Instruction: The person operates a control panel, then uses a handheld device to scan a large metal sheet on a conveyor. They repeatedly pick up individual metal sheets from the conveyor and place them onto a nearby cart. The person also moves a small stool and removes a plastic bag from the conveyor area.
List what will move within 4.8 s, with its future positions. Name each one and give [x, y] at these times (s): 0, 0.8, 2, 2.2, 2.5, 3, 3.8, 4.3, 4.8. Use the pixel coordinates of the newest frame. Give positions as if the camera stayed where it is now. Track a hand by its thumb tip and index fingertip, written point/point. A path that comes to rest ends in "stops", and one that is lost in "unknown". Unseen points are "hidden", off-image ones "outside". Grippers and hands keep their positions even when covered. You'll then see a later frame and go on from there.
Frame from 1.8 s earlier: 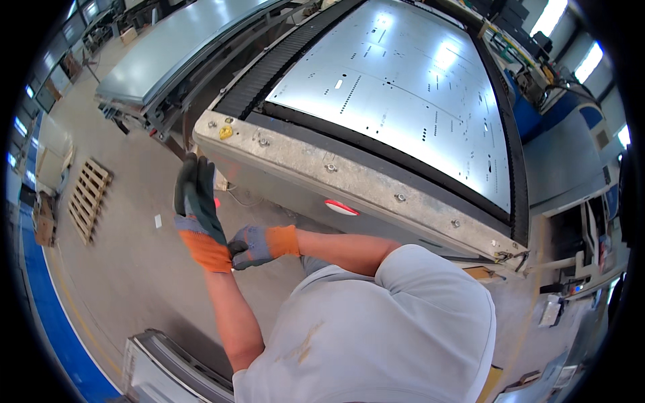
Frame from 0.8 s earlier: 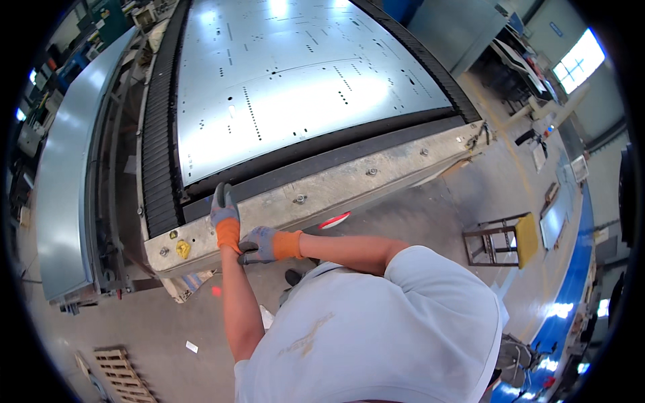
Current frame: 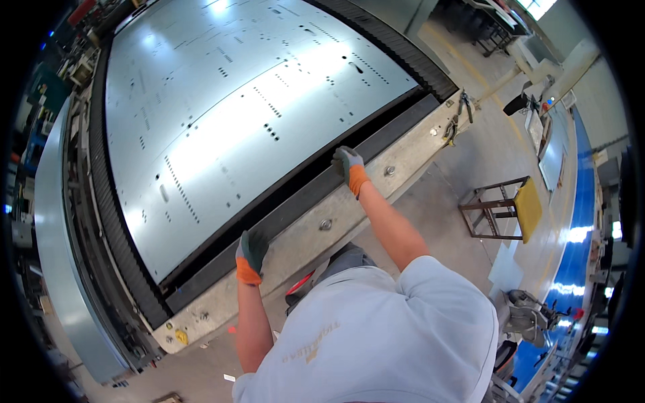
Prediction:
small slotted metal plate: [356, 77] [356, 77] [365, 63] [364, 66] [360, 71] [362, 64] [336, 57] [293, 121] [314, 124]
thin scrap metal border strip: hidden hidden [386, 92] [383, 96] [387, 95] [381, 100] [377, 108] [375, 114] [375, 114]
left hand: [244, 232]/[256, 228] [323, 170]/[326, 170] [390, 90]/[390, 93] [389, 97]/[381, 100] [392, 96]/[377, 93] [383, 104]/[369, 107] [343, 85]/[343, 85] [280, 141]/[260, 151] [308, 136]/[286, 139]
right hand: [339, 149]/[340, 146] [407, 81]/[417, 78] [410, 47]/[403, 49] [410, 52]/[402, 50] [400, 56]/[399, 55] [395, 42]/[394, 48] [384, 41]/[377, 44] [358, 46]/[353, 53] [341, 42]/[339, 49]

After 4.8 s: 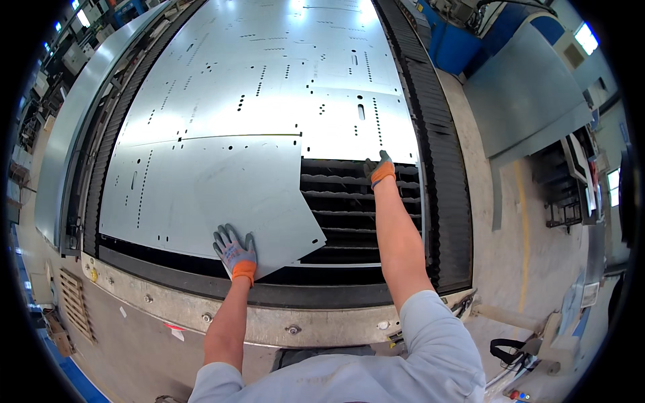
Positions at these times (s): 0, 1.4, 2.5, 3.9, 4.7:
small slotted metal plate: [267, 224] [267, 224] [267, 224] [267, 224] [253, 226]
small slotted metal plate: [355, 121] [267, 227] [267, 227] [267, 227] [254, 223]
small slotted metal plate: [350, 62] [350, 62] [359, 61] [378, 194] [254, 220]
left hand: [249, 237]/[227, 226] [272, 218]/[253, 195] [272, 218]/[253, 197] [252, 224]/[238, 208] [209, 253]/[231, 259]
right hand: [383, 147]/[378, 153] [360, 131]/[354, 132] [365, 71]/[362, 72] [413, 221]/[411, 218] [315, 224]/[327, 210]

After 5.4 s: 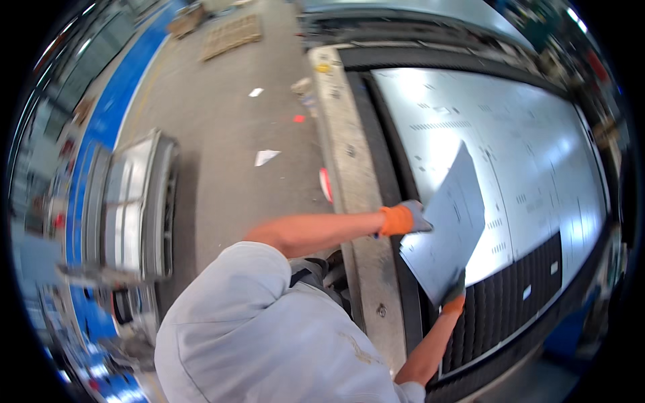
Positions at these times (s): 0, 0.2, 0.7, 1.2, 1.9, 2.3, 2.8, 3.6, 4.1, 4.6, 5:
small slotted metal plate: [448, 227] [429, 204] [258, 144] [172, 140] [151, 150] [129, 163] [113, 171] [113, 171] hidden hidden hidden
small slotted metal plate: [448, 227] [429, 204] [258, 144] [172, 140] [151, 150] [129, 163] [113, 171] [113, 171] hidden hidden hidden
small slotted metal plate: [448, 227] [427, 205] [256, 144] [175, 140] [152, 150] [129, 163] [113, 171] [113, 171] hidden hidden hidden
left hand: [430, 227]/[417, 221] [396, 212]/[388, 203] [203, 155]/[205, 151] [136, 156]/[141, 163] [163, 235]/[166, 241] [141, 214]/[146, 213] [148, 183]/[151, 181] [164, 170]/[171, 170] [199, 164]/[206, 163] [223, 153]/[225, 154] [256, 158]/[258, 162]
right hand: [465, 272]/[457, 268] [447, 259]/[440, 251] [288, 158]/[285, 151] [176, 124]/[177, 125] [145, 142]/[146, 142] [122, 154]/[122, 154] [117, 181]/[120, 184] [138, 173]/[140, 174] [151, 199]/[154, 197] [179, 231]/[181, 232] [232, 258]/[233, 260]

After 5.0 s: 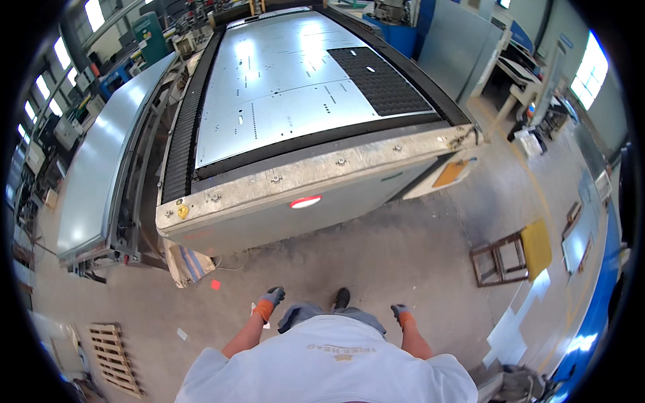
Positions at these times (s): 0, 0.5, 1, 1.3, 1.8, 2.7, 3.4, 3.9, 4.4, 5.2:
large perforated metal plate: [315, 107] [315, 107] [315, 107] [316, 110] [326, 90] [316, 86] [311, 83] [358, 94] [352, 117] [352, 117]
thin scrap metal border strip: hidden hidden [393, 112] [393, 112] [379, 97] [367, 109] [313, 144] stops
left hand: [279, 287]/[281, 289] [287, 203]/[294, 204] [285, 164]/[292, 167] [294, 164]/[301, 167] [313, 111]/[322, 119] [325, 112]/[319, 120] [323, 104]/[333, 103] [324, 95]/[324, 98] [295, 123]/[289, 124] [262, 153]/[255, 158]
right hand: [388, 305]/[389, 306] [387, 157]/[390, 154] [364, 111]/[372, 109] [361, 109]/[369, 111] [360, 83]/[361, 85] [366, 82]/[366, 83] [361, 66]/[361, 66] [381, 103]/[380, 102] [336, 144]/[334, 147] [276, 137]/[278, 135]

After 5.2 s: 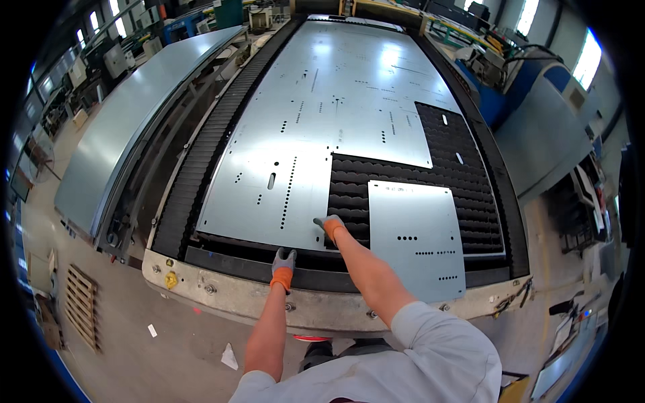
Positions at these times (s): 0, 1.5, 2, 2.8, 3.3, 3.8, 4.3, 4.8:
large slotted metal plate: [269, 193] [313, 175] [382, 180] [427, 242] [421, 235] stops
large perforated metal plate: [381, 131] [381, 131] [381, 131] [381, 131] [381, 131] [380, 134] [387, 130] [406, 211]
thin scrap metal border strip: [358, 253] [354, 246] [338, 241] stops
left hand: [290, 248]/[280, 245] [270, 225]/[291, 220] [321, 221]/[339, 221] [389, 233]/[388, 233] [349, 234]/[336, 219] [352, 230]/[337, 217] [353, 230]/[337, 217] [376, 217]/[379, 214]
right hand: [315, 230]/[320, 223] [347, 184]/[342, 188] [417, 210]/[410, 206] [406, 302]/[402, 305] [426, 220]/[425, 218] [426, 163]/[434, 165] [426, 151]/[420, 150] [426, 269]/[424, 263]

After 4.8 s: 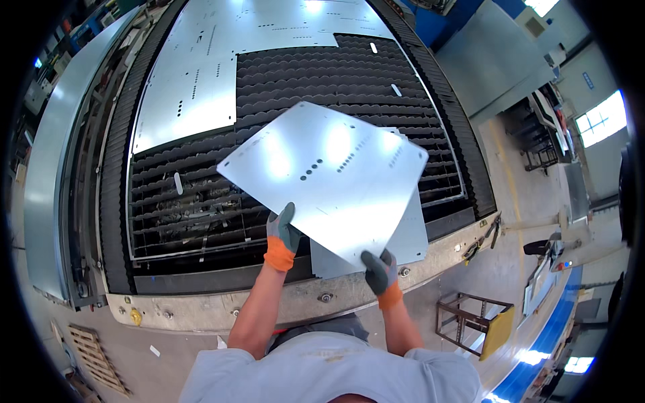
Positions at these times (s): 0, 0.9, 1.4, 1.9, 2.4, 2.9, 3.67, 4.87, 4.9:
large perforated metal plate: [388, 232] [388, 232] [388, 232] [388, 232] [388, 232] [388, 232] [390, 205] [413, 206] [420, 206]
large slotted metal plate: [388, 232] [388, 232] [388, 232] [388, 232] [388, 232] [388, 232] [390, 205] [413, 206] [420, 206]
large perforated metal plate: [328, 179] [358, 192] [358, 192] [358, 192] [358, 192] [358, 192] [366, 204] [374, 198] [377, 197]
large perforated metal plate: [185, 99] [185, 99] [167, 110] [161, 109] [224, 201] [361, 205] [377, 204] [389, 203] [393, 202]
left hand: [288, 203]/[293, 195] [241, 217]/[227, 204] [238, 219]/[223, 207] [240, 219]/[223, 206] [215, 242]/[212, 231] [292, 208]/[292, 206] [311, 239]/[302, 246] [318, 231]/[311, 232] [319, 234]/[312, 235]
right hand: [364, 255]/[362, 246] [266, 148]/[268, 142] [230, 113]/[234, 119] [209, 117]/[214, 120] [277, 270]/[280, 269] [334, 307]/[332, 299] [410, 207]/[418, 208] [431, 180]/[427, 181] [434, 180]/[431, 180]

